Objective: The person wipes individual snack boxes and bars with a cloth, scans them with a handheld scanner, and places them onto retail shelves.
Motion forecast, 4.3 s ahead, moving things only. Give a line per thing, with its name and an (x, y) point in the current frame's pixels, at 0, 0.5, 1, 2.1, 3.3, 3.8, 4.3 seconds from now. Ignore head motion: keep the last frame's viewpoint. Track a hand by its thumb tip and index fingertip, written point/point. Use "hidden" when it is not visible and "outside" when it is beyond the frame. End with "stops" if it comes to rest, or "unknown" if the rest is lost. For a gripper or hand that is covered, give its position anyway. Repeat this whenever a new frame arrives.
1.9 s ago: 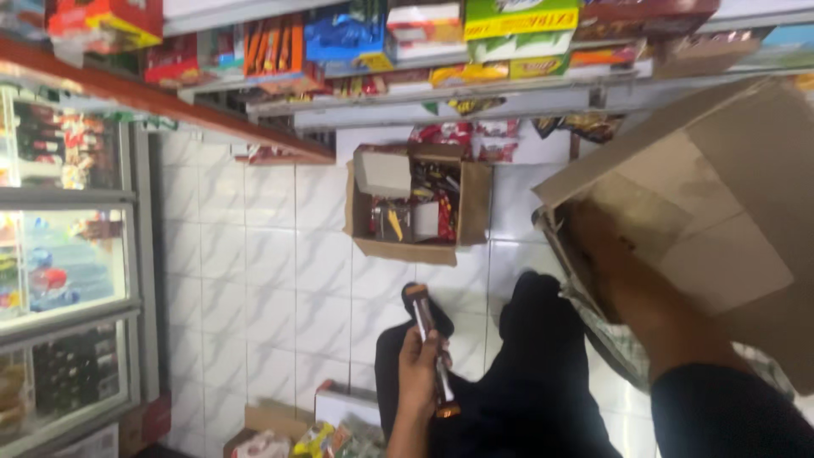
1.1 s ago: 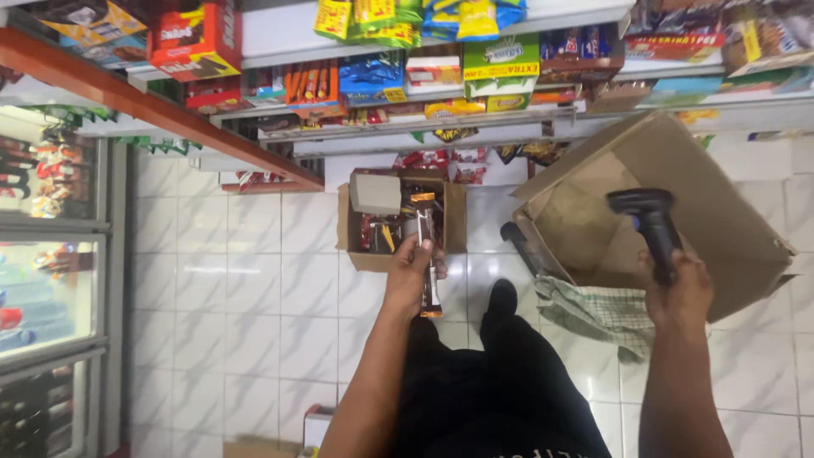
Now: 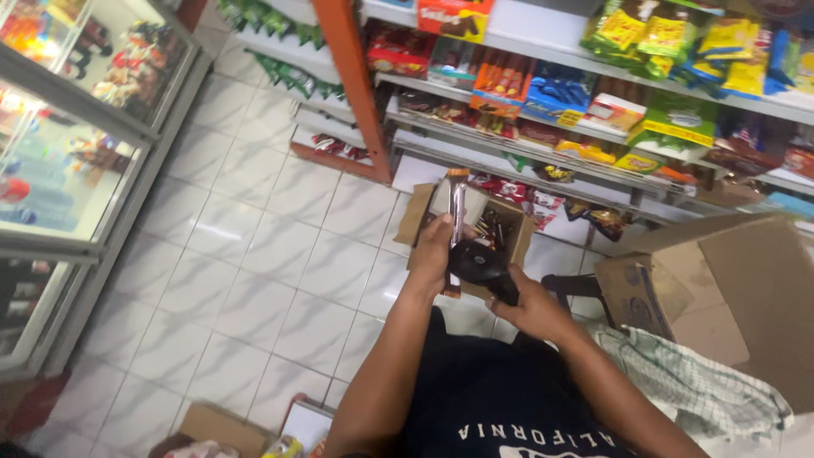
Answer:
brown and orange snack bar: (455, 229) (491, 282) (617, 235) outside hidden hidden hidden
black handheld barcode scanner: (483, 268) (668, 293) (720, 349) (691, 285) stops
left hand: (449, 217)/(466, 217) (502, 282)/(490, 282) (630, 246)/(621, 241) outside outside unknown
right hand: (489, 306)/(498, 272) (654, 314)/(657, 311) (708, 332)/(699, 345) outside outside unknown

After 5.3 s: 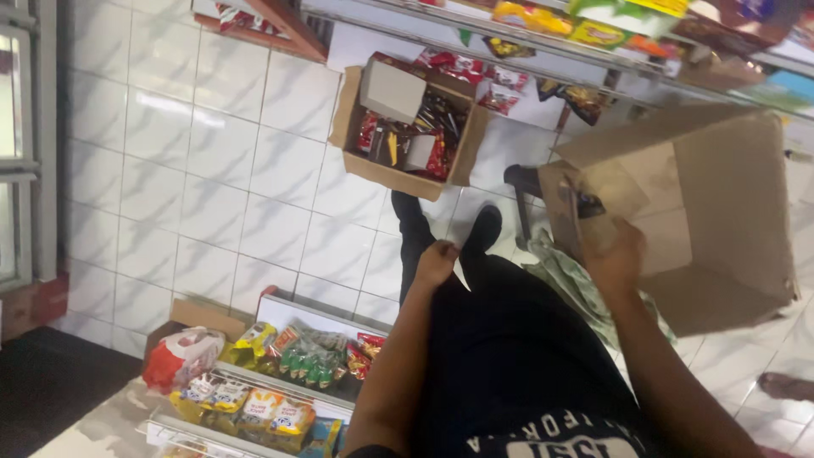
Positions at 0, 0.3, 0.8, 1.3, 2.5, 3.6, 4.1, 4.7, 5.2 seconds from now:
green and white checked cloth: (572, 282) (558, 286) (538, 236) (459, 207) hidden (318, 167) (266, 179) (346, 195) (409, 192)
brown Selamat chocolate display box: (404, 148) (404, 148) (404, 148) (423, 147) (414, 166) (321, 127) (338, 188) (363, 194) (423, 114)
left hand: (455, 245)/(452, 241) (428, 216)/(426, 217) (395, 157)/(386, 157) (412, 133)/(375, 119) (343, 237)/(301, 188) (218, 217)/(152, 159) (225, 238)/(198, 180) (246, 217)/(260, 161) (316, 165)/(354, 127)
right hand: (579, 236)/(600, 220) (566, 268)/(583, 260) (568, 252)/(573, 258) (480, 259)/(483, 265) (415, 189)/(387, 171) (385, 167)/(383, 126) (280, 224)/(282, 184) (345, 233)/(359, 186) (378, 250)/(398, 207)

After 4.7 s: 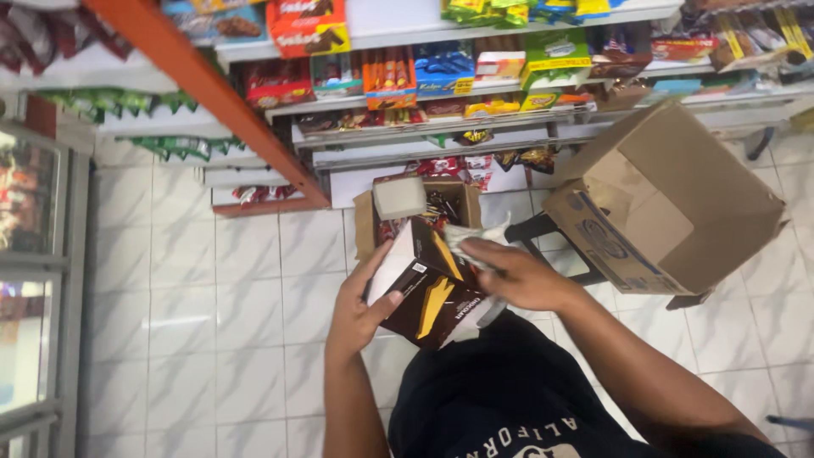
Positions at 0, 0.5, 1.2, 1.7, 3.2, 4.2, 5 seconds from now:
green and white checked cloth: (481, 242) (526, 224) (510, 147) (522, 205) (425, 122) (303, 196) (340, 156)
brown Selamat chocolate display box: (430, 286) (467, 185) (488, 92) (513, 76) (320, 171) (216, 219) (228, 242)
left hand: (398, 296)/(390, 247) (438, 234)/(444, 203) (472, 139)/(463, 127) (484, 114)/(454, 101) (274, 191)/(275, 174) (258, 228)/(175, 235) (173, 266)/(193, 228)
right hand: (482, 283)/(466, 248) (518, 286)/(507, 252) (508, 184)/(503, 148) (524, 166)/(507, 162) (444, 103)/(431, 116) (300, 248)/(289, 208) (351, 121)/(338, 115)

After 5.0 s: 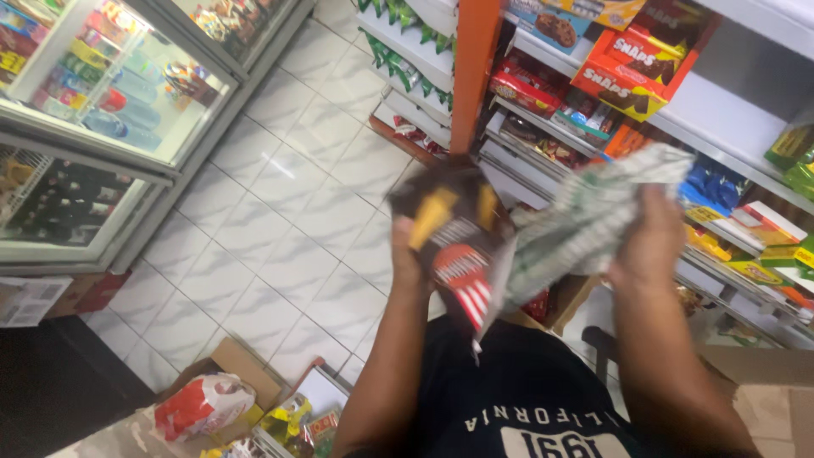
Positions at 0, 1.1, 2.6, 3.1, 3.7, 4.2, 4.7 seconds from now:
green and white checked cloth: (588, 219) (524, 293) hidden hidden hidden (655, 281) (511, 211)
brown Selamat chocolate display box: (455, 235) (599, 280) (630, 331) (625, 329) (623, 334) (522, 262) (524, 311)
left hand: (402, 224)/(425, 190) (572, 317)/(537, 229) (562, 377)/(597, 293) (556, 375)/(593, 299) (569, 368)/(613, 258) (454, 218)/(482, 176) (490, 236)/(496, 226)
right hand: (633, 202)/(620, 183) (569, 278)/(567, 258) (563, 345)/(551, 315) (572, 350)/(558, 315) (552, 326)/(549, 293) (642, 279)/(635, 259) (526, 236)/(502, 202)

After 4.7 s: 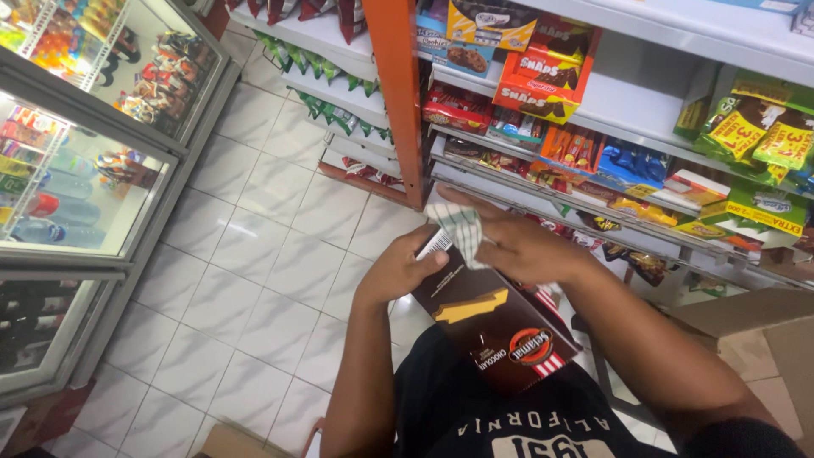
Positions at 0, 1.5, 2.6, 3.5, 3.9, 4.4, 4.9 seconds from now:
green and white checked cloth: (458, 229) (492, 222) (602, 182) (772, 274) (754, 279) (726, 324) (732, 324)
brown Selamat chocolate display box: (493, 318) (435, 258) (480, 195) (714, 194) outside outside outside
left hand: (446, 255)/(450, 244) (415, 223)/(457, 207) (416, 230)/(424, 208) (615, 193)/(639, 163) outside outside outside
right hand: (477, 249)/(448, 223) (503, 264)/(496, 239) (606, 191)/(599, 181) (776, 260)/(767, 246) (795, 226)/(773, 226) (726, 304)/(711, 305) (741, 297)/(724, 298)

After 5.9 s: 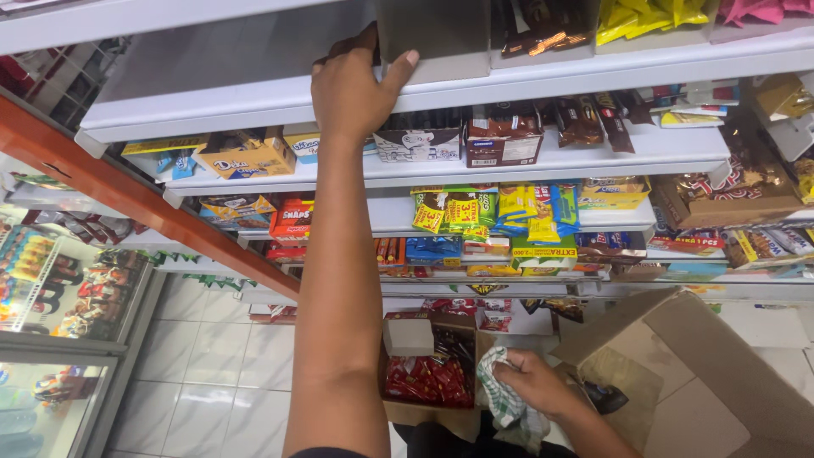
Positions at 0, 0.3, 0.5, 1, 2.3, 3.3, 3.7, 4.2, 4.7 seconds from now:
green and white checked cloth: (506, 394) (506, 391) (506, 387) (493, 387) outside (660, 420) (622, 448) stops
left hand: (414, 56)/(385, 32) (423, 55)/(384, 52) (432, 74)/(382, 52) (440, 67)/(393, 54) outside outside/(610, 433) outside outside/(459, 456) (426, 442)/(433, 442)
right hand: (495, 370)/(486, 369) (492, 365)/(488, 369) (497, 358)/(490, 360) (485, 370)/(480, 372) outside outside outside (512, 450)/outside (462, 448)/(468, 455)

